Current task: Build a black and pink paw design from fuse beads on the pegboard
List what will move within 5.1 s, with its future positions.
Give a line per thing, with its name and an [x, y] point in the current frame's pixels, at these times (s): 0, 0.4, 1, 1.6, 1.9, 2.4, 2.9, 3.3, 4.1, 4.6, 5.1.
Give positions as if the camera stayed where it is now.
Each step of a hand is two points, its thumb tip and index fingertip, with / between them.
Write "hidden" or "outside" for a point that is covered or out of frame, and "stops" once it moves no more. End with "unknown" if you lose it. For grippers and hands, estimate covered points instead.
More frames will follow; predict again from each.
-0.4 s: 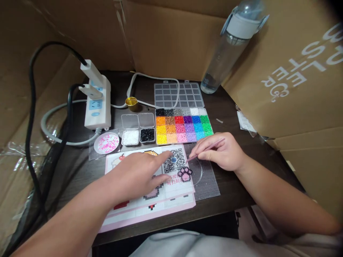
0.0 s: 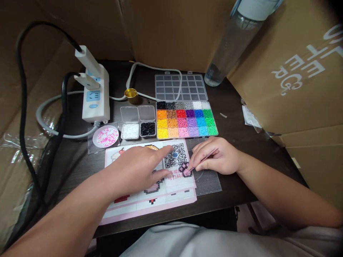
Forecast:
pink tweezers: [203, 160] [203, 161] [202, 160] [211, 135] [209, 127] [204, 128] [204, 130] [206, 127] [204, 160] stops
right hand: [194, 172]/[189, 173] [194, 173]/[189, 174] [194, 173]/[189, 174] [201, 141]/[198, 139] [197, 129]/[194, 128] [193, 130]/[190, 130] [194, 130]/[192, 132] [197, 129]/[193, 130] [196, 173]/[190, 172] stops

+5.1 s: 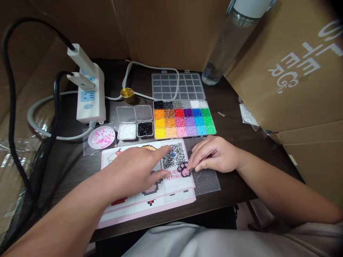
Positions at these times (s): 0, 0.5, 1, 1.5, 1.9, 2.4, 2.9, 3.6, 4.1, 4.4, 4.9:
pink tweezers: [202, 159] [208, 125] [202, 128] [203, 129] [203, 129] [204, 128] [207, 151] [204, 160] stops
right hand: [194, 173]/[188, 173] [196, 130]/[192, 128] [191, 130]/[188, 130] [192, 132]/[189, 131] [191, 132]/[189, 132] [192, 132]/[190, 131] [199, 163]/[198, 161] [196, 173]/[191, 174] [194, 172]/[189, 172] stops

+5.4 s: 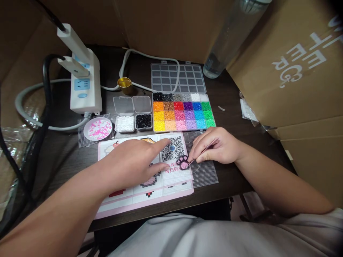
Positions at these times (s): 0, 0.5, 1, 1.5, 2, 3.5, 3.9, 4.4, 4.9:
pink tweezers: [203, 151] [207, 118] [202, 121] [202, 121] [219, 126] [210, 161] [211, 161] [211, 159] [213, 113]
right hand: [194, 164]/[190, 163] [195, 119]/[192, 118] [190, 123]/[187, 123] [191, 122]/[187, 123] [208, 134]/[205, 132] [196, 165]/[195, 168] [197, 165]/[194, 166] [199, 163]/[195, 164] [197, 116]/[193, 115]

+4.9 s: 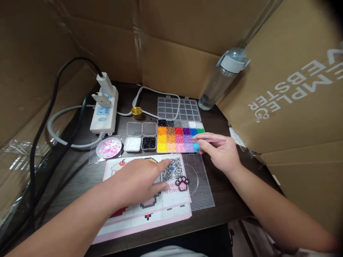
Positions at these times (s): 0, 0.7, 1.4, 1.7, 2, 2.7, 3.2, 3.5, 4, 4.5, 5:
pink tweezers: [209, 140] [199, 146] [213, 145] [207, 178] [205, 185] [205, 186] [205, 185] [205, 185] [215, 154] [200, 145] [197, 146]
right hand: [196, 142]/[193, 141] [190, 146]/[186, 147] [203, 144]/[198, 145] [197, 177]/[192, 181] [194, 184]/[187, 188] [194, 187]/[186, 189] [194, 186]/[187, 188] [194, 185]/[188, 189] [204, 154]/[200, 151] [190, 145]/[186, 146] [189, 146]/[185, 148]

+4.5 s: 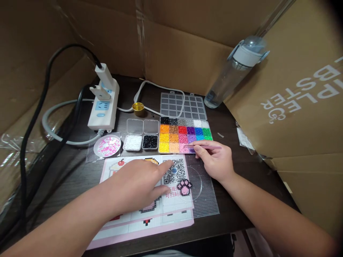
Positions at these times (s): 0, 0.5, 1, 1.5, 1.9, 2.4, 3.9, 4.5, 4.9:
pink tweezers: [205, 146] [203, 147] [210, 147] [219, 191] [215, 196] [214, 196] [217, 147] [207, 150] [206, 149]
right hand: [195, 146]/[190, 147] [193, 146]/[189, 148] [199, 144]/[194, 146] [208, 189]/[203, 194] [200, 193]/[195, 197] [200, 194]/[194, 197] [201, 146]/[202, 142] [195, 148]/[193, 147] [194, 148]/[193, 147]

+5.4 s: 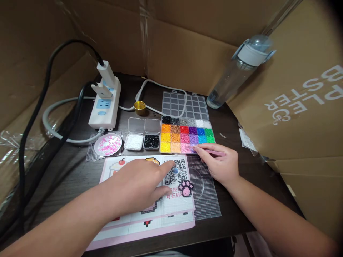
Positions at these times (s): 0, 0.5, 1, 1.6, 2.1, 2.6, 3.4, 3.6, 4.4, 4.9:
pink tweezers: [207, 150] [227, 153] [218, 197] [217, 197] [217, 197] [217, 197] [216, 197] [218, 199] [218, 206] [218, 207]
left hand: [165, 187]/[171, 165] [166, 188]/[170, 165] [169, 188]/[170, 164] [170, 187]/[171, 163] [169, 187]/[171, 164] [169, 187]/[171, 162] [169, 187]/[170, 164] [170, 187]/[171, 164] [176, 198]/[189, 199] [179, 202]/[189, 198]
right hand: [196, 148]/[195, 147] [211, 148]/[211, 146] [204, 193]/[198, 197] [204, 194]/[199, 197] [204, 195]/[200, 198] [204, 195]/[200, 197] [205, 194]/[201, 197] [205, 194]/[200, 199] [208, 202]/[200, 203] [208, 204]/[200, 206]

